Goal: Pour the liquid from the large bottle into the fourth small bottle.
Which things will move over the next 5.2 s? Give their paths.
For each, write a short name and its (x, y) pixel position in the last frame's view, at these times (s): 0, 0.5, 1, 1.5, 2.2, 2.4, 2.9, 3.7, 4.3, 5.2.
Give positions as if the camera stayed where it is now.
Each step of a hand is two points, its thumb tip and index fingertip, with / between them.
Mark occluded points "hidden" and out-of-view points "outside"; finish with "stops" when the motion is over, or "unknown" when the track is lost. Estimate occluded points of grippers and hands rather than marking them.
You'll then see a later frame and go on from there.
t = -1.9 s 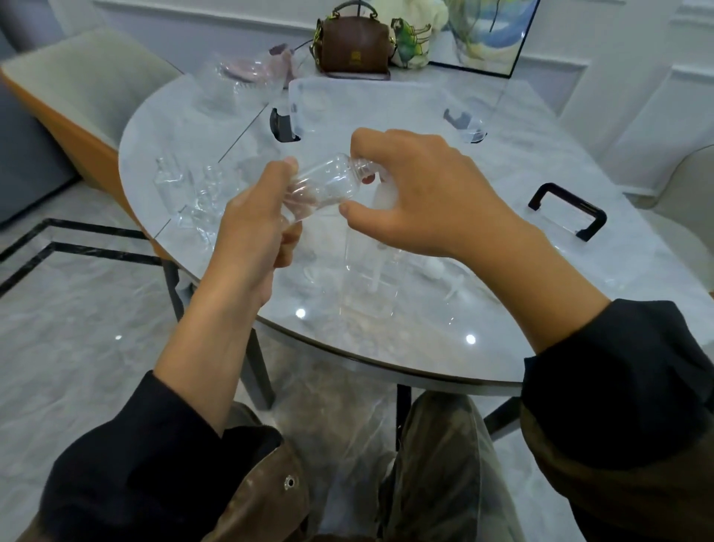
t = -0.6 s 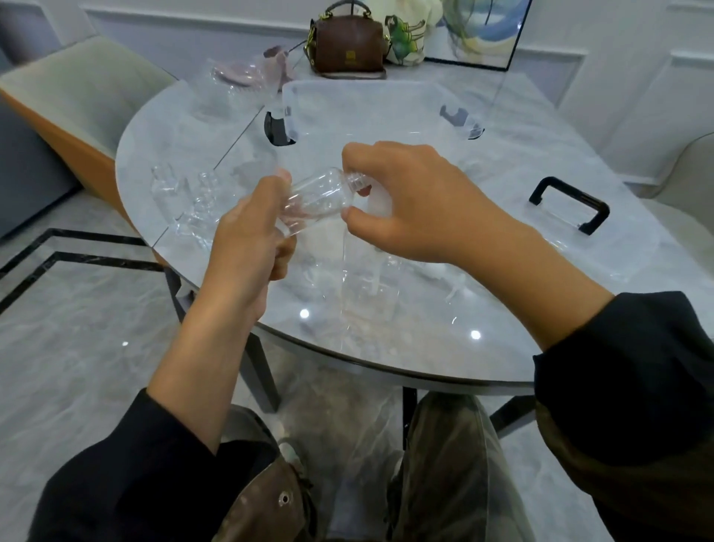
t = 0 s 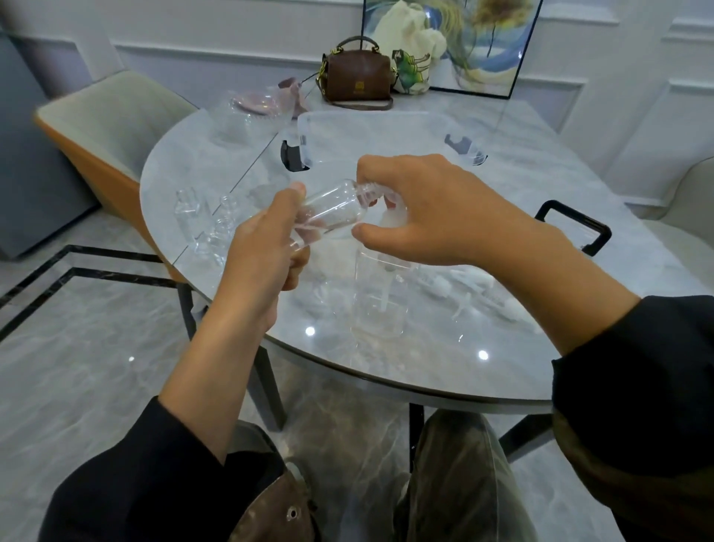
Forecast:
left hand: (297, 183)/(311, 218) (299, 193)/(309, 225) (302, 197)/(312, 228) (295, 200)/(316, 231) (293, 203)/(308, 235) (290, 210)/(303, 237) (290, 198)/(304, 226) (292, 201)/(314, 229) (298, 211)/(311, 237) (298, 209)/(312, 235)
right hand: (350, 226)/(363, 202) (344, 240)/(362, 202) (347, 247)/(359, 200) (349, 234)/(358, 188) (349, 237)/(356, 189) (342, 248)/(347, 198) (349, 237)/(356, 191) (352, 236)/(361, 193) (354, 241)/(362, 196) (345, 221)/(364, 195)

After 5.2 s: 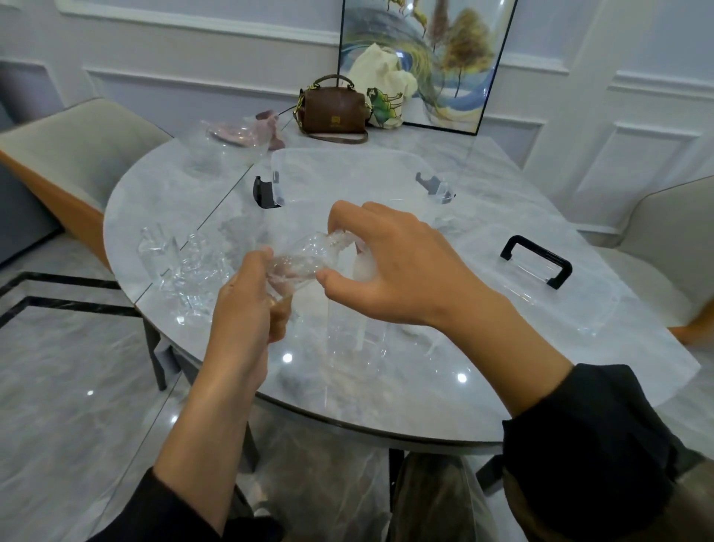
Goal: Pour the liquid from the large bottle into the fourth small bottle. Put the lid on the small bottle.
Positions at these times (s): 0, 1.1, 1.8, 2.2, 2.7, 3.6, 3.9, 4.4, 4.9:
small round clear bottle: (303, 260) (296, 259) (266, 292) (234, 323) (323, 364) (448, 384) (459, 351) (452, 347) (452, 351)
white spray cap with tube: hidden hidden hidden hidden (456, 314) (456, 314) (456, 314) (451, 309) (517, 288)
large clear pump bottle: (358, 330) (359, 330) (369, 311) stops
left hand: (268, 250)/(281, 277) (260, 247)/(281, 272) (256, 284)/(267, 313) (238, 309)/(253, 337) (307, 338)/(354, 386) (479, 420)/(465, 384) (482, 379)/(469, 352) (475, 372)/(463, 341) (474, 372)/(458, 336)
right hand: (314, 267)/(333, 240) (310, 249)/(340, 245) (324, 214)/(335, 209) (339, 203)/(353, 198) (312, 389)/(351, 377) (481, 356)/(472, 370) (476, 303)/(476, 297) (442, 314)/(442, 299) (507, 295)/(506, 286)

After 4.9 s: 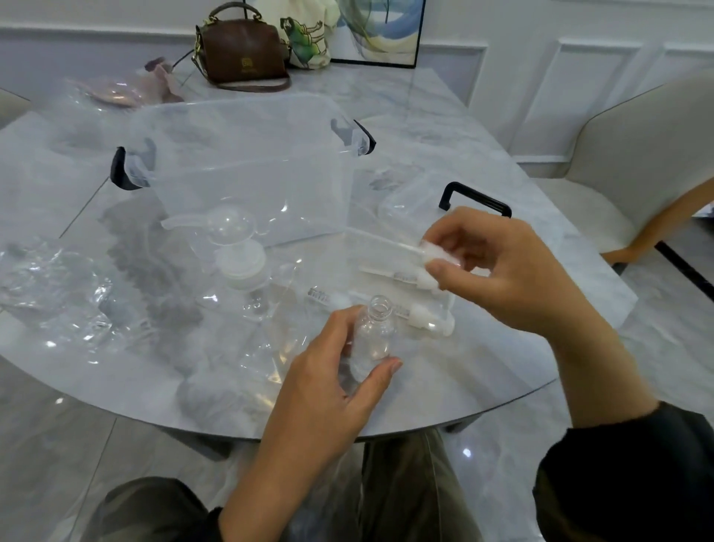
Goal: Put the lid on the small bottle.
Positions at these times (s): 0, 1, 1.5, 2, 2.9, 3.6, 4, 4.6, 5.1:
small round clear bottle: (373, 338) (367, 347) (361, 355) (360, 352) (365, 352) (362, 351) (362, 351) (362, 356) (354, 359)
white spray cap with tube: (437, 255) (513, 244) (378, 304) (378, 285) (392, 289) (382, 299) (383, 294) (389, 296) (381, 298)
right hand: (429, 263)/(428, 251) (498, 261)/(484, 246) (379, 319)/(362, 311) (329, 290)/(414, 287) (348, 302)/(432, 287) (374, 318)/(378, 298) (359, 302)/(398, 288) (339, 296)/(422, 309) (352, 295)/(407, 313)

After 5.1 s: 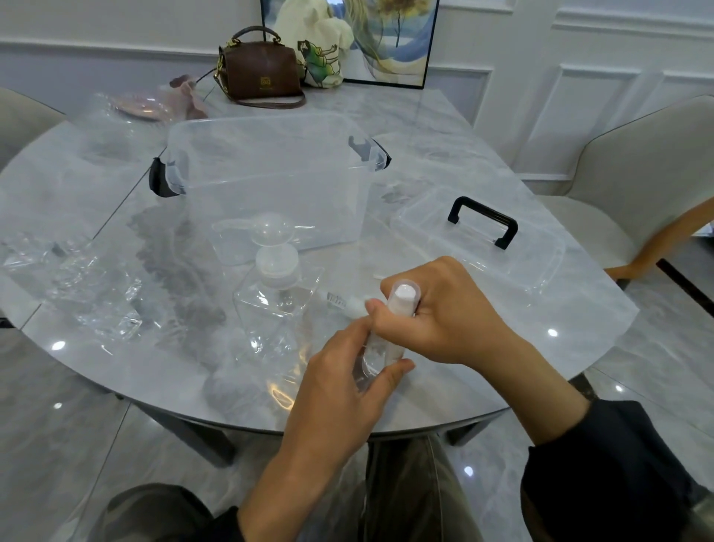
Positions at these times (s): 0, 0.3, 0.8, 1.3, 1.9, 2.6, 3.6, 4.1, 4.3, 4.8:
small round clear bottle: (379, 352) (383, 350) (453, 276) (414, 235) (403, 228) stops
white spray cap with tube: (402, 300) (401, 293) (506, 219) (431, 186) (419, 195) stops
small faceted clear bottle: (115, 313) (115, 313) (115, 313) (115, 313) (115, 313) (115, 313) (164, 331) (263, 349) (271, 350) (277, 353)
small white pump cap: (351, 305) (351, 305) (351, 305) (351, 305) (351, 305) (358, 307) (390, 263) (338, 281) (310, 280) (272, 301)
left hand: (408, 356)/(390, 321) (409, 355)/(391, 321) (384, 339)/(376, 324) (359, 349)/(364, 345) (312, 303)/(319, 307) (115, 326)/(99, 320) (207, 331)/(151, 298) (298, 357)/(259, 312) (307, 358)/(265, 311) (307, 362)/(270, 318)
right hand: (373, 297)/(425, 313) (361, 303)/(421, 319) (449, 248)/(471, 251) (401, 213)/(424, 212) (432, 265)/(449, 263) (346, 306)/(363, 302) (393, 260)/(394, 252) (343, 281)/(349, 270) (320, 284)/(327, 266) (293, 308)/(290, 288)

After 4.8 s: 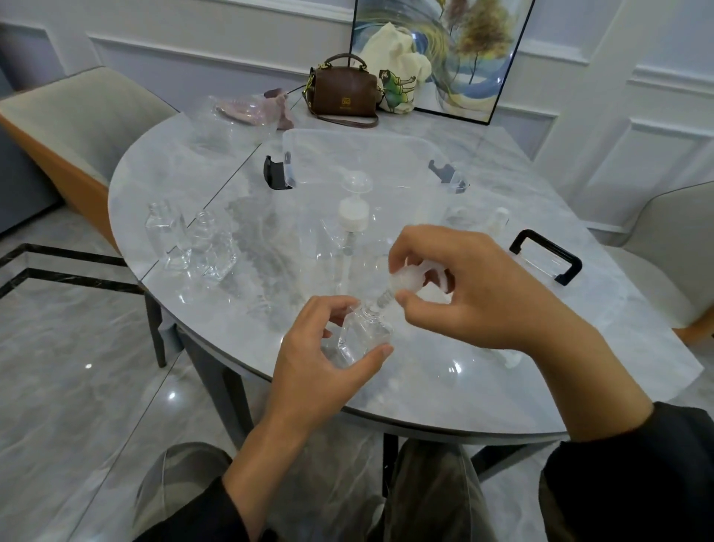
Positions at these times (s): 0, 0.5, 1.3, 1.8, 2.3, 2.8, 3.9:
small white pump cap: (407, 280) (373, 287) (370, 296) (370, 297) stops
right hand: (398, 295)/(398, 278) (334, 306)/(396, 299) (355, 310)/(382, 299) (351, 310)/(392, 308) (350, 313)/(400, 314) (352, 314)/(393, 317) (348, 309)/(402, 324)

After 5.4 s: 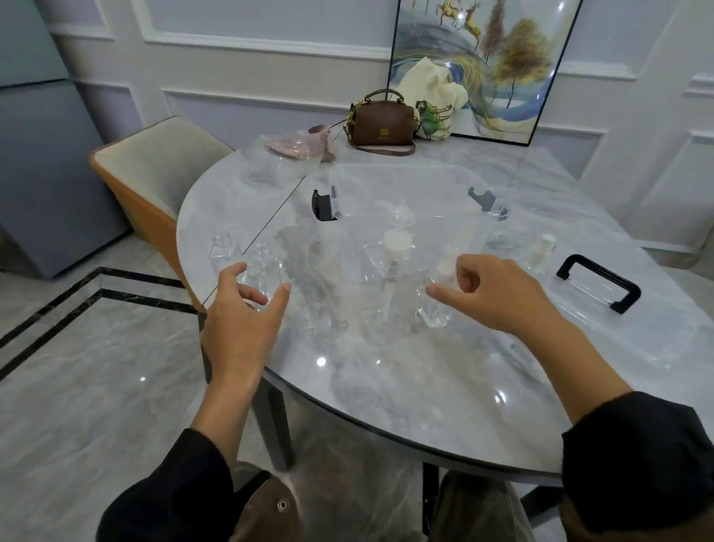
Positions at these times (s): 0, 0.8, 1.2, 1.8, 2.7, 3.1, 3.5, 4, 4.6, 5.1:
small faceted clear bottle: (263, 272) (285, 300) (341, 332) (383, 352) (379, 350) (370, 353) (372, 351) (373, 354) (366, 358) (367, 359)
small white pump cap: hidden (537, 361) (522, 365) (469, 337) (395, 292) (384, 320) (384, 314) (385, 317) (383, 326) (384, 325)
left hand: (285, 278)/(244, 261) (299, 297)/(270, 296) (355, 336)/(324, 328) (404, 363)/(366, 352) (408, 362)/(376, 326) (407, 364)/(375, 331) stops
right hand: (430, 285)/(474, 291) (515, 362)/(533, 358) (509, 368)/(520, 365) (455, 335)/(455, 333) (368, 316)/(375, 298) (379, 338)/(375, 321) (352, 316)/(400, 317) (350, 320)/(393, 311) (364, 334)/(375, 314) (367, 338)/(377, 317)

